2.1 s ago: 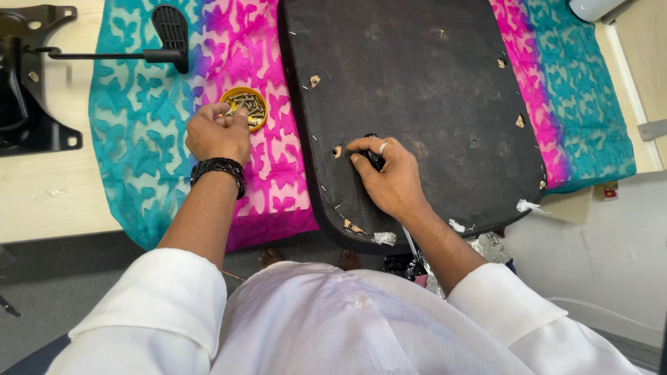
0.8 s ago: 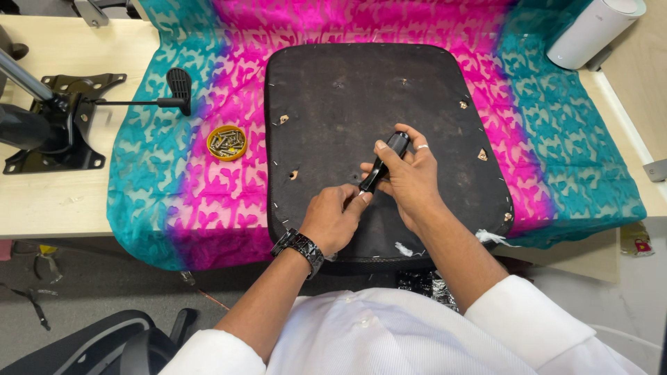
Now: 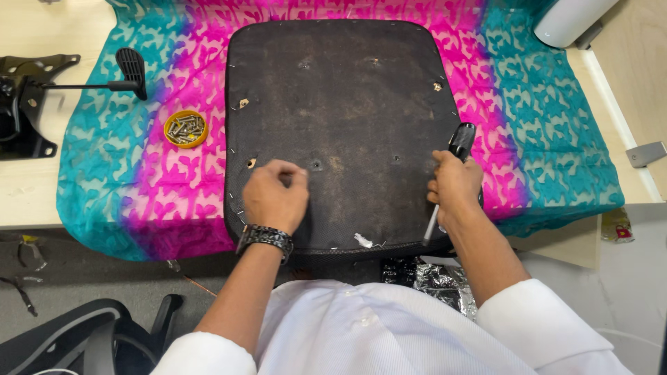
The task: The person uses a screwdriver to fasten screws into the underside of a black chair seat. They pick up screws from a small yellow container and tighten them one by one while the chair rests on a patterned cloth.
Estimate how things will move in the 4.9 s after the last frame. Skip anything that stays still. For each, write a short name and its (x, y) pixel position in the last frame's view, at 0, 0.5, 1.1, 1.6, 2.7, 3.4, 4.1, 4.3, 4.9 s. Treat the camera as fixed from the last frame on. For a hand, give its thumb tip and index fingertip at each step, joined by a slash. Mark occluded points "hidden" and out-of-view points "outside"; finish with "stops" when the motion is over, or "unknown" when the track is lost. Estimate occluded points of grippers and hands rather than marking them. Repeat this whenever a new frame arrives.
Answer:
black chair seat: (346, 135) (334, 140) (347, 144) (348, 142) (351, 140) (342, 140) (333, 139) (328, 138) (333, 138)
black-handled screwdriver: (450, 172) (451, 138) (444, 146) (444, 145) (446, 143) (442, 142) (451, 137) (453, 132) (471, 151)
small yellow container of screws: (185, 129) (185, 129) (179, 128) (175, 121) (146, 142) (124, 185) stops
left hand: (301, 174)/(294, 174) (254, 159)/(218, 162) (205, 149)/(194, 159) (186, 141)/(184, 149) (154, 156)/(133, 165) (241, 147)/(232, 167) (246, 145)/(235, 164) (245, 136)/(213, 159) (241, 118)/(220, 138)
right hand: (434, 150)/(444, 159) (437, 136)/(445, 151) (436, 149)/(454, 143) (437, 148)/(454, 141) (438, 150)/(455, 144) (432, 142)/(449, 142) (424, 131)/(447, 146) (426, 131)/(439, 143) (442, 142)/(450, 150)

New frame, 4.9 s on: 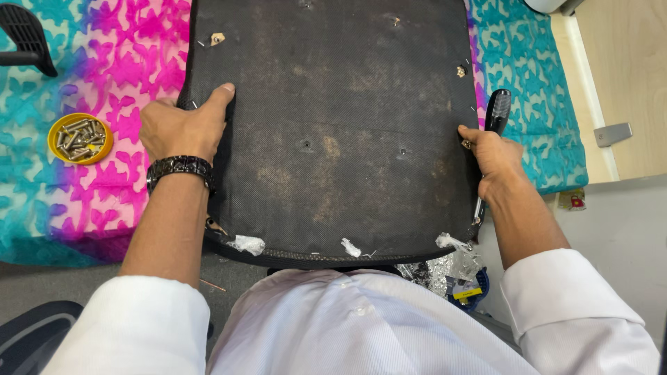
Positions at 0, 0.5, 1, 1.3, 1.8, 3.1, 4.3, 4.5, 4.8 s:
black chair seat: (336, 117) (353, 113) (354, 113) (351, 113) (364, 106) (369, 138) (384, 143) (386, 143) (392, 142)
black-handled screwdriver: (492, 141) (503, 145) (492, 149) (484, 149) (442, 122) (477, 170) (485, 161) (491, 151) (519, 144)
left hand: (228, 93)/(200, 118) (249, 82)/(227, 103) (247, 71)/(220, 95) (245, 70)/(205, 78) (391, 185)/(376, 141) (416, 239)/(426, 217) (419, 252)/(441, 214) (421, 251)/(436, 222) (428, 251)/(433, 224)
right hand: (461, 129)/(466, 137) (474, 136)/(478, 143) (467, 138)/(479, 156) (463, 141)/(464, 153) (425, 131)/(430, 151) (481, 156)/(465, 153) (500, 142)/(483, 145) (508, 137)/(491, 141) (533, 129)/(525, 132)

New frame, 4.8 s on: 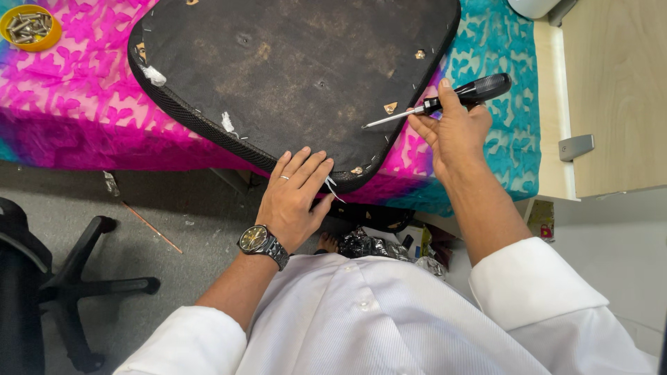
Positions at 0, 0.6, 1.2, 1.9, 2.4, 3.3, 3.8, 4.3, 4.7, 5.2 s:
black-handled screwdriver: (438, 102) (411, 111) (393, 121) (394, 124) (389, 130) (394, 107) (392, 117) (401, 116) stops
left hand: (330, 197)/(333, 163) (349, 180)/(346, 169) (360, 173)/(354, 166) stops
right hand: (446, 82)/(447, 92) (388, 107)/(419, 85) (356, 129)/(425, 72) (373, 127)/(402, 93) (374, 134)/(391, 106) (380, 110)/(396, 67) (375, 117)/(398, 72) (380, 119)/(404, 78) (399, 115)/(414, 70) (406, 116)/(418, 77)

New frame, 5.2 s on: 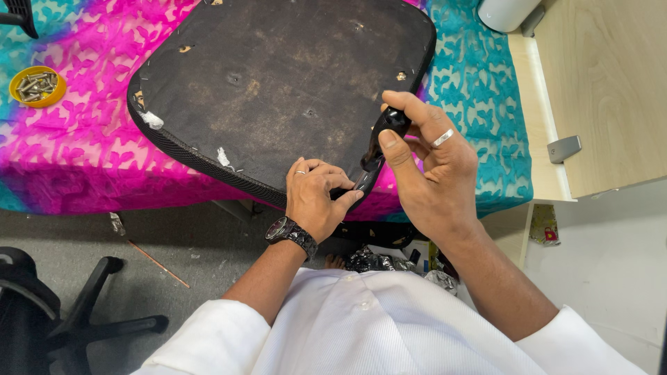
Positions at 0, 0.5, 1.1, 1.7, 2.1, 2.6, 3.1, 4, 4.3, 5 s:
right hand: (383, 138)/(388, 101) (382, 134)/(391, 106) (361, 146)/(381, 109) (368, 142)/(387, 107) (355, 149)/(376, 110) (357, 142)/(375, 107) (367, 127)/(383, 100) (360, 133)/(379, 95) (365, 130)/(379, 98) (384, 130)/(391, 100)

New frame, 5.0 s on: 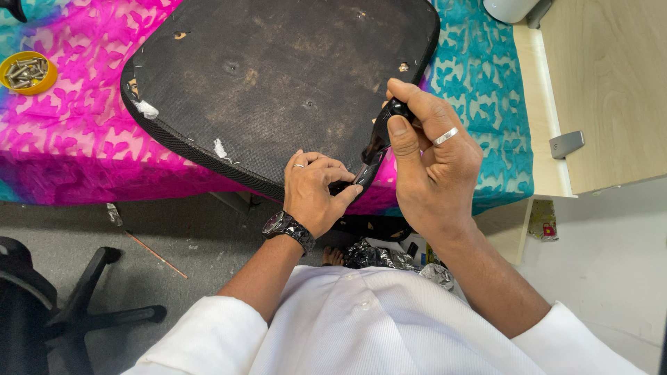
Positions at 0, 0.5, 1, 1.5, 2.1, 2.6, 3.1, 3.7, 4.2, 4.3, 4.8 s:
black-handled screwdriver: (380, 135) (382, 129) (383, 126) (385, 128) (381, 132) (380, 131) (377, 130) (367, 140) (365, 141) (363, 138) (363, 136)
right hand: (390, 126)/(397, 95) (392, 122)/(401, 84) (389, 121)/(398, 75) (391, 115)/(400, 77) (380, 118)/(393, 81) (386, 114)/(394, 80) (384, 113)/(398, 75) (376, 119)/(385, 87) (365, 119)/(383, 89) (364, 118)/(386, 84) (362, 115)/(382, 78)

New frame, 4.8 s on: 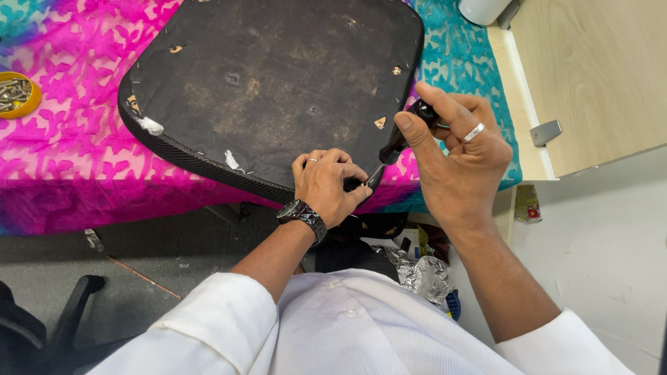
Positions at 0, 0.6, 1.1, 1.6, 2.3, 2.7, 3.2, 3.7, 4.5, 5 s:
right hand: (400, 118)/(419, 83) (416, 115)/(431, 78) (411, 115)/(426, 79) (423, 114)/(430, 81) (427, 112)/(446, 87) (428, 112)/(447, 85) (419, 106)/(434, 82) (435, 114)/(439, 84) (405, 105)/(411, 82) (405, 109)/(416, 84)

